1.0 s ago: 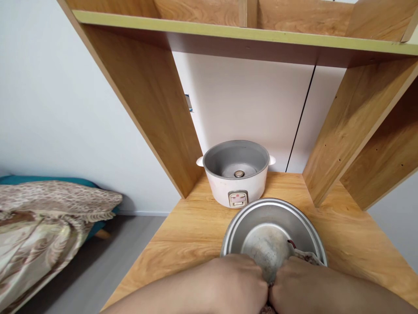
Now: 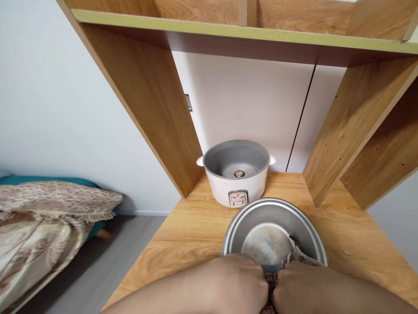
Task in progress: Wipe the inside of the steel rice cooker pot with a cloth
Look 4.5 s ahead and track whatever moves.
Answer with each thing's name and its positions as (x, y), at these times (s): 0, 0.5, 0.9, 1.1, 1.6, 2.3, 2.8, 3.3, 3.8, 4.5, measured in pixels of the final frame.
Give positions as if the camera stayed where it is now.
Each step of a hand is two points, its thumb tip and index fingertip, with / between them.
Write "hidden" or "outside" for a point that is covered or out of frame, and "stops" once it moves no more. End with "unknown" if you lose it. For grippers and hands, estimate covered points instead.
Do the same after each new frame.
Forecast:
patterned cleaning cloth: (298, 256) (297, 254) (298, 255) (297, 256) (299, 258) (308, 255) (307, 256) (300, 256) stops

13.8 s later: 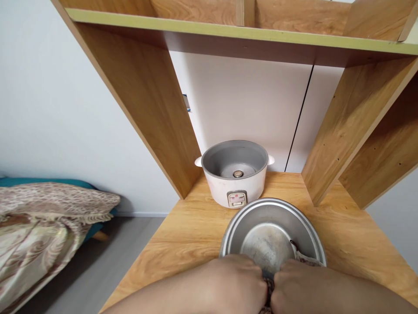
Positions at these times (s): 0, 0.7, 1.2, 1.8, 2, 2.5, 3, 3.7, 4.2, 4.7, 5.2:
left hand: outside outside outside outside outside outside outside outside outside/(262, 297) outside/(271, 295) outside/(264, 297)
right hand: outside outside outside outside outside outside outside outside outside outside/(282, 309) unknown

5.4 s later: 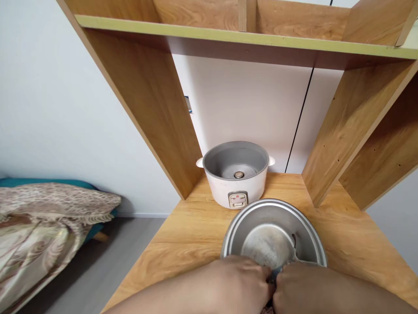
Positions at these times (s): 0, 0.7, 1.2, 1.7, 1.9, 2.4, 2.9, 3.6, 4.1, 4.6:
patterned cleaning cloth: (295, 257) (300, 257) (298, 257) (296, 258) (302, 257) (300, 257) (298, 256) (306, 257) (300, 256) hidden
left hand: outside/(257, 307) outside outside outside outside outside outside outside outside outside

